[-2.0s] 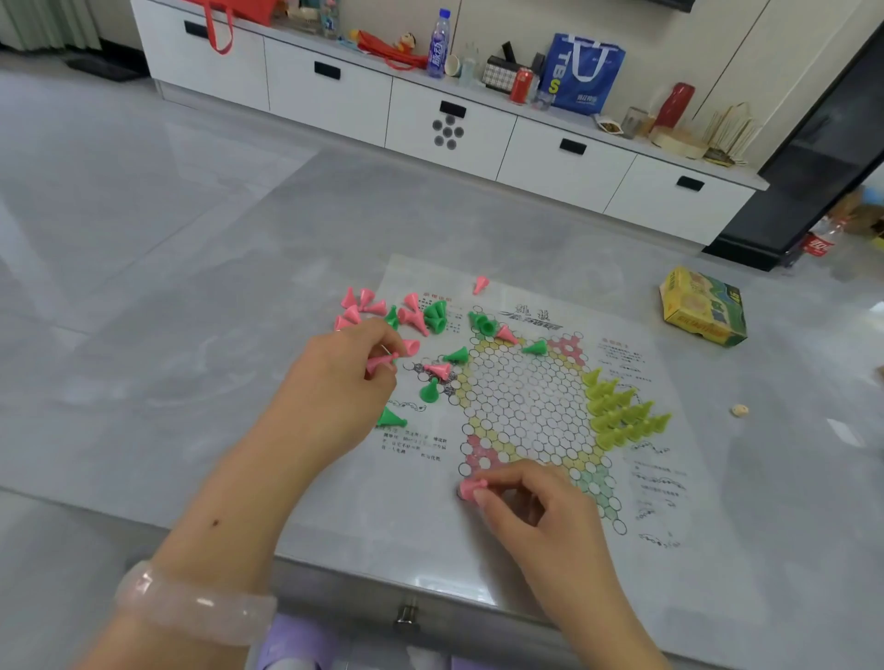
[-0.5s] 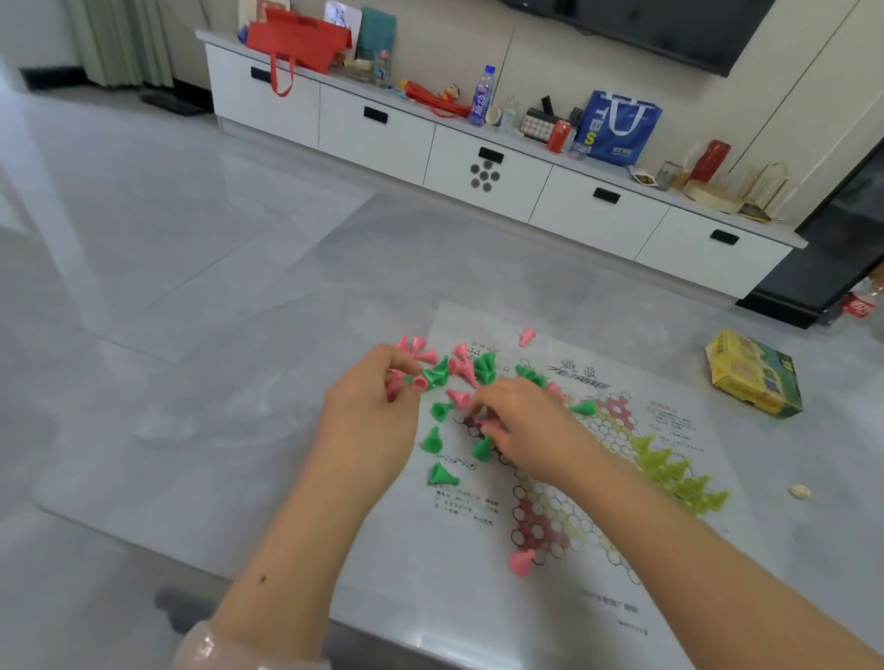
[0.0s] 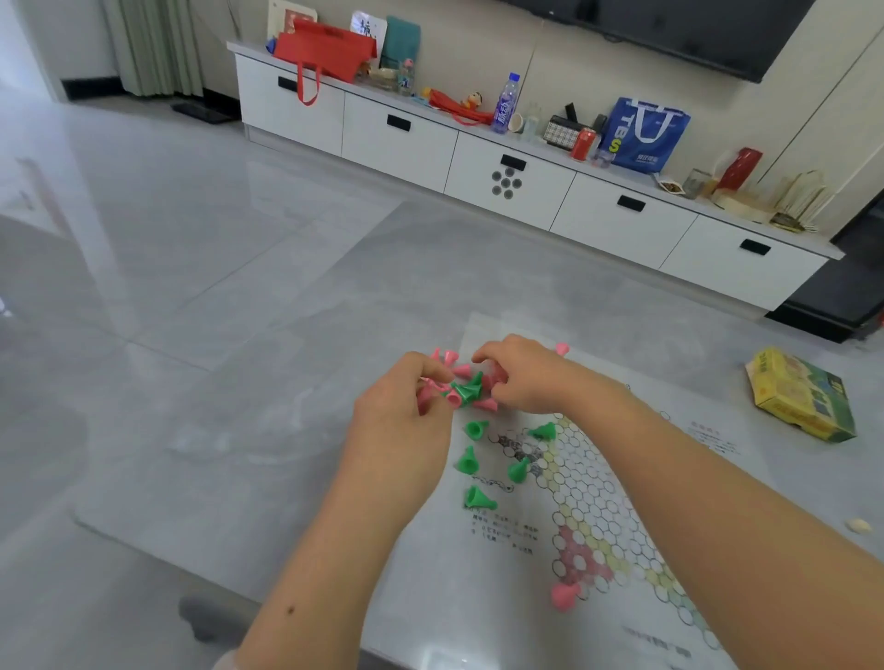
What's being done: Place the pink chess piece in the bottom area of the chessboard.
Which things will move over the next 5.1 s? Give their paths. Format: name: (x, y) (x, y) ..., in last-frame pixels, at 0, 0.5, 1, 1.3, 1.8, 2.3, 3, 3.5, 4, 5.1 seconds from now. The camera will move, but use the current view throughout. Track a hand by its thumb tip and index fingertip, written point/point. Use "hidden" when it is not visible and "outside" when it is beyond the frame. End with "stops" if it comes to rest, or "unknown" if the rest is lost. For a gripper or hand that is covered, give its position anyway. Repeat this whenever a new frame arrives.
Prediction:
pink cone chess piece: hidden hidden hidden hidden hidden hidden hidden hidden (664, 556) (589, 590)
bunch of pink cone pieces: (434, 394) (430, 391) (431, 393) (459, 424) (506, 478) (550, 520) (609, 545) (583, 528) (528, 477) (502, 496)
left hand: (431, 383)/(461, 375) (432, 382)/(464, 375) (437, 385)/(468, 377) (452, 401)/(480, 394) (514, 437)/(543, 438) (576, 478)/(607, 475) (634, 506)/(661, 509) (612, 494)/(642, 481) (542, 444)/(562, 450) (539, 513)/(548, 501)
right hand: (487, 388)/(468, 361) (473, 422)/(479, 412) (498, 400)/(487, 398) (513, 404)/(501, 401) (516, 454)/(483, 446) (580, 529)/(558, 487) (603, 539)/(623, 495) (593, 538)/(603, 535) (648, 551)/(663, 556) (583, 588)/(583, 578)

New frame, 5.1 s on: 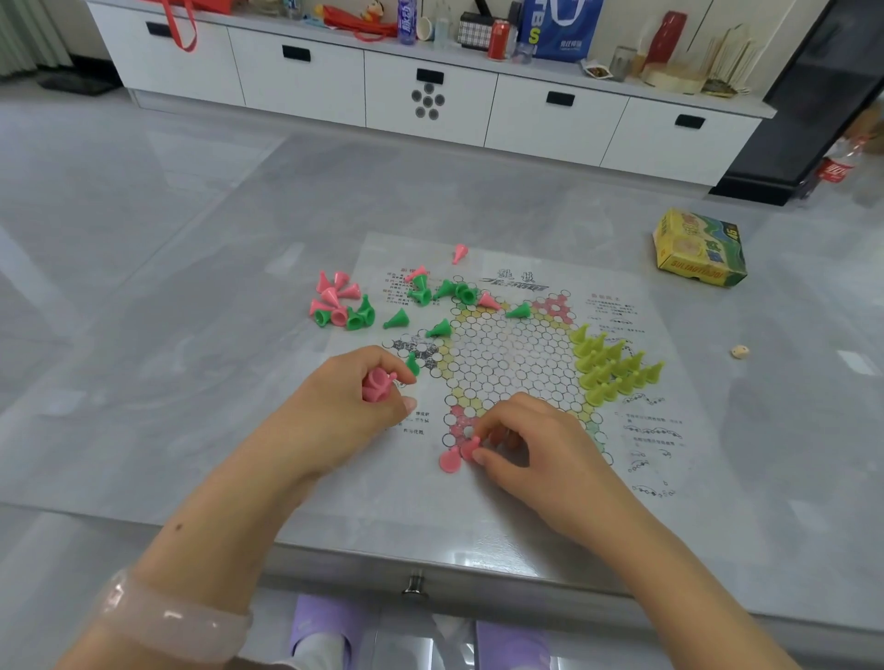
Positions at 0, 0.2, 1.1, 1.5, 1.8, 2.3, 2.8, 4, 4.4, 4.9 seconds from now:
pink cone chess piece: hidden hidden (421, 432) (482, 384) (457, 419) (451, 436) stops
bunch of pink cone pieces: (376, 385) (383, 417) (401, 414) (387, 400) (384, 400) (380, 399) (379, 400) (390, 405) (416, 393) (426, 415)
left hand: (415, 394)/(420, 381) (415, 394)/(437, 384) (415, 337)/(450, 388) (403, 363)/(428, 379) (398, 368)/(420, 375) (395, 364)/(419, 374) (391, 367)/(417, 374) (393, 383)/(424, 371) (421, 350)/(425, 382) (440, 345)/(453, 406)
right hand: (466, 449)/(466, 441) (474, 426)/(475, 421) (407, 439)/(421, 430) (474, 376)/(476, 376) (459, 408)/(447, 411) (449, 420)/(440, 426) (459, 412)/(452, 432) (446, 389)/(434, 391) (422, 397)/(408, 368) (433, 407)/(429, 380)

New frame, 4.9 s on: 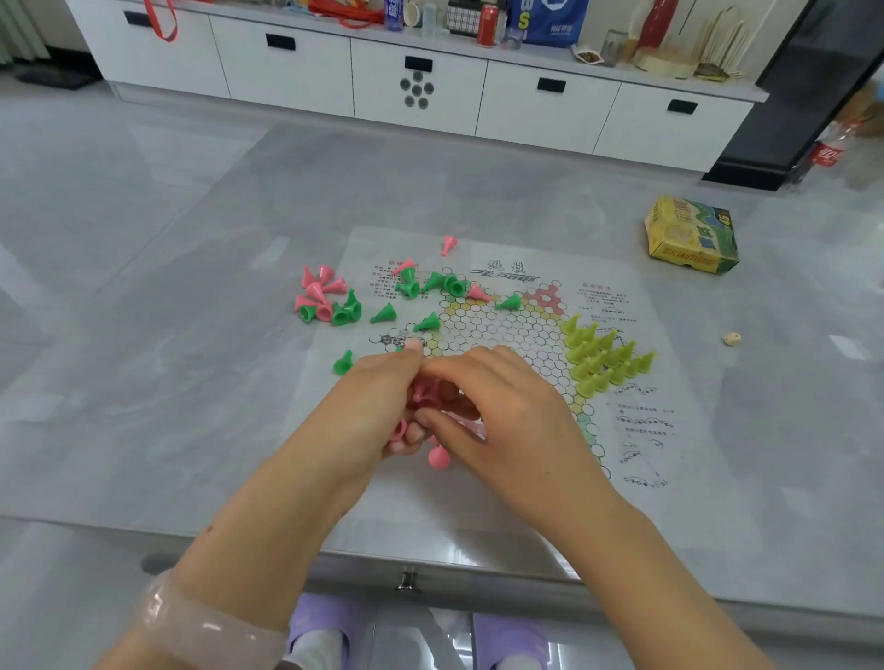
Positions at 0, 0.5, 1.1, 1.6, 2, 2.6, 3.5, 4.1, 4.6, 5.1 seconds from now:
pink cone chess piece: hidden (442, 407) (488, 432) (479, 436) stops
pink cone chess piece: hidden hidden hidden hidden hidden (415, 388) (484, 365) (463, 419) stops
pink cone chess piece: hidden hidden hidden hidden hidden (394, 414) (373, 405) hidden hidden hidden
left hand: (425, 340)/(438, 403) (437, 342)/(445, 398) (387, 363)/(429, 342) (386, 365)/(427, 341) (388, 366)/(429, 341) (408, 315)/(454, 354) (390, 340)/(408, 333) (364, 378)/(397, 344) (366, 374)/(399, 341) (409, 364)/(417, 329)
right hand: (418, 404)/(414, 376) (443, 375)/(426, 379) (481, 420)/(486, 430) (470, 424)/(474, 429) (468, 428)/(471, 430) (448, 371)/(428, 358) (487, 354)/(481, 352) (464, 406)/(460, 411) (460, 411)/(452, 415) (458, 365)/(443, 362)

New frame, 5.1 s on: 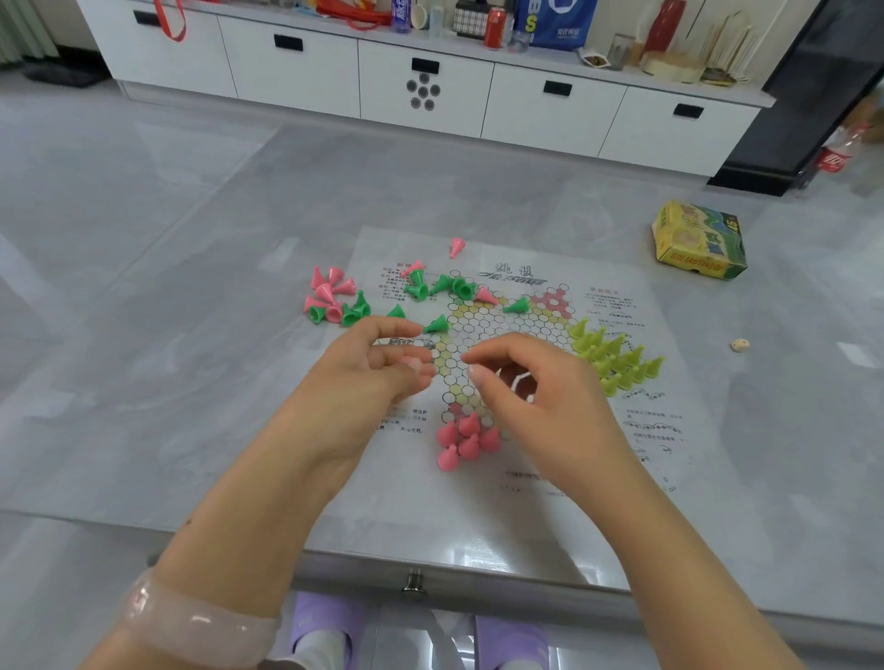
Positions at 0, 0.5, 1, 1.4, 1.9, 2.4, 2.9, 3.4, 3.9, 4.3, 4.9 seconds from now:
pink cone chess piece: hidden (446, 355) (475, 328) (477, 320) (485, 317) (479, 342) (465, 386) (452, 395) (449, 410) stops
pink cone chess piece: hidden hidden hidden hidden hidden (363, 362) hidden hidden hidden hidden (390, 358)
left hand: (420, 366)/(429, 332) (433, 342)/(453, 309) (346, 300)/(347, 267) (335, 282)/(326, 282) (309, 259)/(310, 269) (376, 322)/(388, 328) (366, 338)/(392, 323) (357, 330)/(384, 315) (362, 328)/(387, 310) (361, 329)/(384, 309) (400, 326)/(418, 313)
right hand: (470, 368)/(456, 365) (437, 358)/(430, 348) (473, 339)/(470, 325) (474, 327)/(468, 313) (483, 323)/(479, 310) (480, 340)/(470, 332) (469, 376)/(466, 376) (466, 381)/(453, 390) (461, 399)/(447, 411) (461, 402)/(444, 413) (448, 358)/(439, 362)

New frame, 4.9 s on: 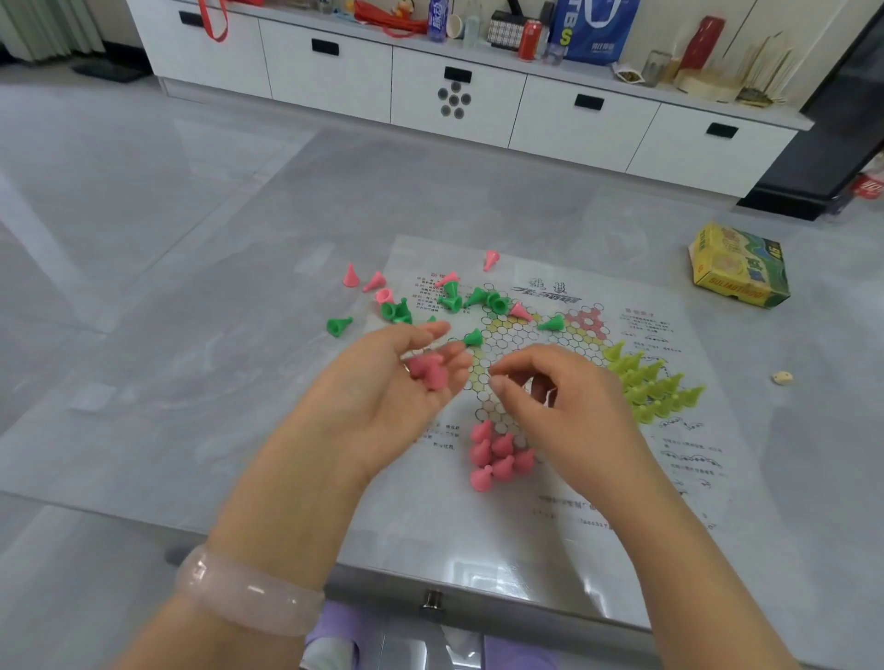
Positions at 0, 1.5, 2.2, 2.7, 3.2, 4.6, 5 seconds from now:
pink cone chess piece: (437, 376) (548, 451) stops
pink cone chess piece: (421, 365) (505, 343) (490, 339) (520, 423) (552, 514) (556, 457) (563, 449)
left hand: (442, 341)/(461, 328) (494, 324)/(505, 322) (475, 317)/(490, 314) (529, 359)/(543, 352) (461, 333)/(498, 326) (386, 278)/(365, 278) (342, 275)/(347, 266)
right hand: (491, 376)/(483, 381) (548, 436)/(547, 448) (542, 439)/(538, 446) (537, 373)/(517, 358) (555, 455)/(552, 453) (530, 437)/(518, 446) (553, 439)/(518, 439)

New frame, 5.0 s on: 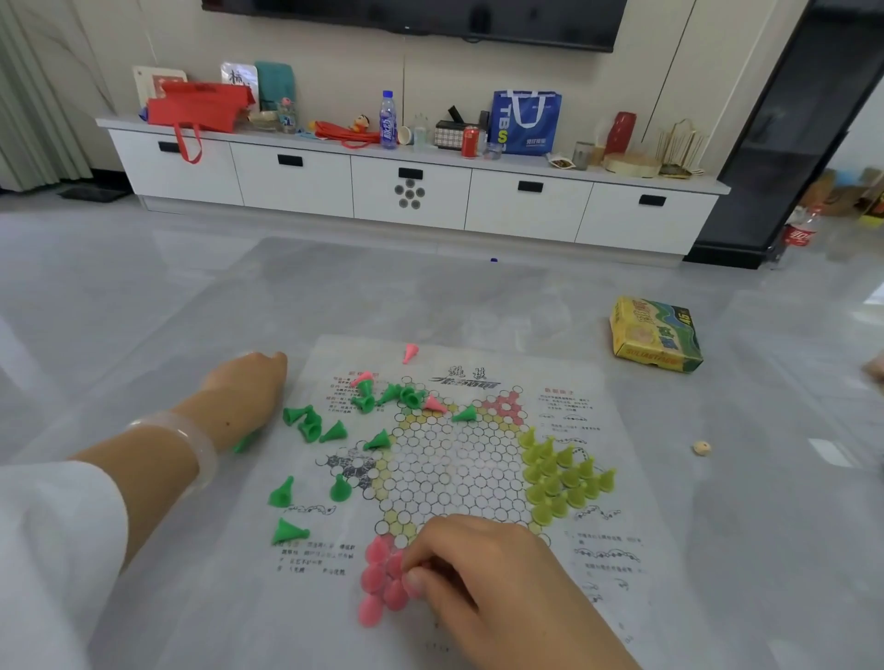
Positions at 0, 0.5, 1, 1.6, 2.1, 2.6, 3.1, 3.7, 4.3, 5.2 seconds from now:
pink cone chess piece: (412, 583) (400, 542) (406, 535) (423, 504) (446, 467) (416, 532) (417, 551) (415, 554) (402, 555) (402, 555)
small bunch of pink cone pieces: hidden (262, 360) (249, 482) (252, 487) (255, 494) (258, 476) (251, 476) (239, 473) (310, 513) (355, 514)
left hand: (256, 383)/(265, 373) (297, 347)/(280, 342) (270, 463)/(308, 442) unknown
right hand: (404, 570)/(388, 566) (427, 542)/(388, 528) (414, 530)/(387, 510) (414, 491)/(410, 487) (462, 458)/(436, 462) (426, 513)/(412, 524) (423, 535)/(413, 551) (421, 537)/(409, 551) (424, 493)/(406, 523) (395, 485)/(377, 513)

